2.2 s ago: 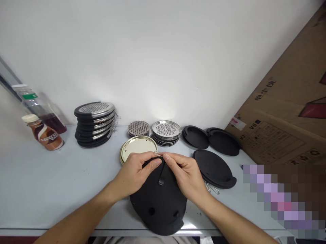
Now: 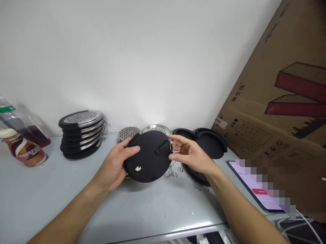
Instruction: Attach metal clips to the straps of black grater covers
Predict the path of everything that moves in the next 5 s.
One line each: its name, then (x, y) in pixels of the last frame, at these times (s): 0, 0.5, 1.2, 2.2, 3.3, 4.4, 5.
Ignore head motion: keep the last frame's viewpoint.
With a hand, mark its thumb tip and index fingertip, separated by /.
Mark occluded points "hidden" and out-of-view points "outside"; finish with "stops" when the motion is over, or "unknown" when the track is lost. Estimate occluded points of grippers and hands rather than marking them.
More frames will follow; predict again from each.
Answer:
black round grater cover: (148, 157) (145, 190) (121, 242) (139, 191) (141, 196) (137, 197) (140, 193)
small metal clip: (172, 147) (157, 160) (171, 211) (159, 160) (159, 160) (159, 164) (158, 159)
left hand: (142, 147)/(147, 140) (144, 158)/(150, 155) (152, 195)/(156, 199) (142, 159)/(143, 164) (144, 162)/(146, 166) (143, 163)/(145, 169) (145, 163)/(149, 165)
right hand: (173, 152)/(166, 139) (160, 160)/(156, 159) (161, 165)/(157, 171) (163, 163)/(157, 160) (166, 162)/(156, 154) (164, 167)/(156, 160) (162, 165)/(155, 158)

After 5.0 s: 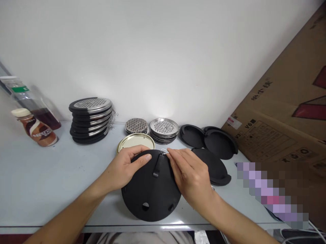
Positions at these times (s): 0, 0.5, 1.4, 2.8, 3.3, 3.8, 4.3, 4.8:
black round grater cover: (151, 185) (155, 180) (156, 179) (223, 134) (216, 129) stops
black round grater cover: (213, 166) (213, 166) (213, 166) (213, 166) (213, 166) (196, 151) (163, 124) (136, 128)
left hand: (153, 155)/(157, 157) (153, 154)/(159, 152) (151, 151)/(156, 151) (239, 144)/(231, 147) (219, 146)/(221, 146) unknown
right hand: (171, 159)/(164, 151) (171, 153)/(164, 148) (171, 150)/(165, 146) (167, 154)/(161, 150) (163, 165)/(156, 162) (226, 130)/(217, 129) (208, 142)/(205, 147) (215, 168)/(211, 158)

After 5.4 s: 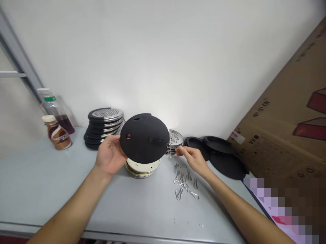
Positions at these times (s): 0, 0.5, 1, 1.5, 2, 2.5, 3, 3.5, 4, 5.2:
black round grater cover: (145, 138) (157, 156) (149, 224) (154, 218) (154, 219) (156, 214) (157, 220) (154, 219) (153, 221) (149, 217)
small metal clip: (169, 151) (183, 158) (164, 192) (162, 182) (160, 183) (158, 178) (160, 180) (162, 183) (159, 182) (156, 180)
left hand: (122, 136)/(127, 132) (134, 148)/(143, 139) (159, 201)/(162, 188) (154, 185)/(159, 180) (154, 185)/(157, 180) (153, 184)/(155, 177) (156, 188)/(155, 186) (153, 185)/(153, 185) (154, 186)/(153, 184) (151, 184)/(150, 183)
right hand: (182, 148)/(178, 152) (175, 161)/(169, 154) (164, 200)/(160, 198) (169, 184)/(160, 183) (168, 185)/(162, 184) (164, 178)/(159, 178) (160, 176)/(157, 184) (167, 183)/(163, 183) (166, 185)/(161, 184) (165, 186)/(158, 177)

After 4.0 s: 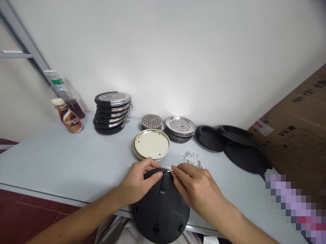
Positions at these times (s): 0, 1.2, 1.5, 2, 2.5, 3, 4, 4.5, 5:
black round grater cover: (161, 206) (158, 202) (159, 204) (162, 198) (161, 204) (202, 145) hidden hidden (248, 134)
small metal clip: (168, 169) (164, 167) (164, 168) (163, 164) (180, 158) hidden hidden hidden hidden
left hand: (162, 172)/(161, 170) (159, 171)/(158, 169) (159, 171)/(158, 169) (158, 169)/(159, 159) (160, 170)/(159, 158) (187, 124)/(179, 125) (220, 189)/(214, 172) (214, 180)/(208, 178) (95, 99)/(93, 96)
right hand: (176, 173)/(170, 171) (174, 173)/(167, 164) (172, 172)/(165, 165) (171, 164)/(167, 163) (185, 150)/(183, 158) (214, 135)/(199, 141) unknown

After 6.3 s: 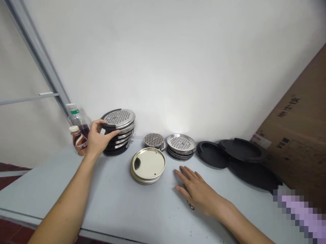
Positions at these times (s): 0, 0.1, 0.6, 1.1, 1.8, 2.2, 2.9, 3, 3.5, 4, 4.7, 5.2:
black round grater cover: (116, 121) (119, 120) (154, 193) (163, 194) (182, 221) (172, 213) (171, 218) stops
silver perforated grater lid: (120, 118) (122, 117) (159, 192) (168, 194) (188, 212) (193, 167) (189, 152) (188, 156) (193, 166) (188, 161) (197, 143) (183, 142)
gold-rimmed tray with grater insert: hidden hidden hidden hidden hidden hidden (185, 153) (184, 157) (185, 166) (163, 145) (146, 151) (149, 156)
left hand: (119, 130)/(108, 123) (121, 131)/(108, 123) (149, 219)/(135, 197) (160, 229)/(148, 199) (175, 219)/(170, 194) (163, 209)/(161, 188) (178, 171)/(171, 142) (193, 172)/(185, 139) (191, 188)/(188, 154) (153, 141)/(161, 139) (141, 147)/(143, 139) (145, 152)/(147, 139)
right hand: (175, 189)/(175, 171) (173, 197)/(171, 173) (189, 182)/(188, 171) (187, 187)/(180, 186) (189, 191)/(185, 189) (203, 156)/(198, 159) (191, 140)/(186, 145) (191, 142)/(181, 145) (204, 150)/(178, 151) (206, 145)/(183, 146) (209, 141)/(210, 139) (193, 142)/(198, 136)

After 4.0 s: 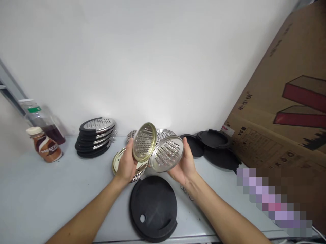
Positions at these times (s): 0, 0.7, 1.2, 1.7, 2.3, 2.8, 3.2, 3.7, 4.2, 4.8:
silver perforated grater lid: (167, 154) (176, 137) (164, 137) stops
gold-rimmed tray with grater insert: (144, 142) (127, 150) (131, 154) (131, 154) (143, 154) (145, 156) (149, 187) (154, 195) (153, 193) (157, 163)
left hand: (133, 138)/(143, 135) (121, 145)/(123, 138) (126, 150)/(128, 137) (128, 147)/(128, 136) (135, 142)/(136, 135) (139, 147)/(142, 140) (144, 158)/(149, 157) (148, 165)/(152, 166) (146, 161)/(153, 158) (158, 178)/(163, 154)
right hand: (183, 138)/(163, 140) (187, 134)/(188, 132) (174, 136)/(178, 130) unknown

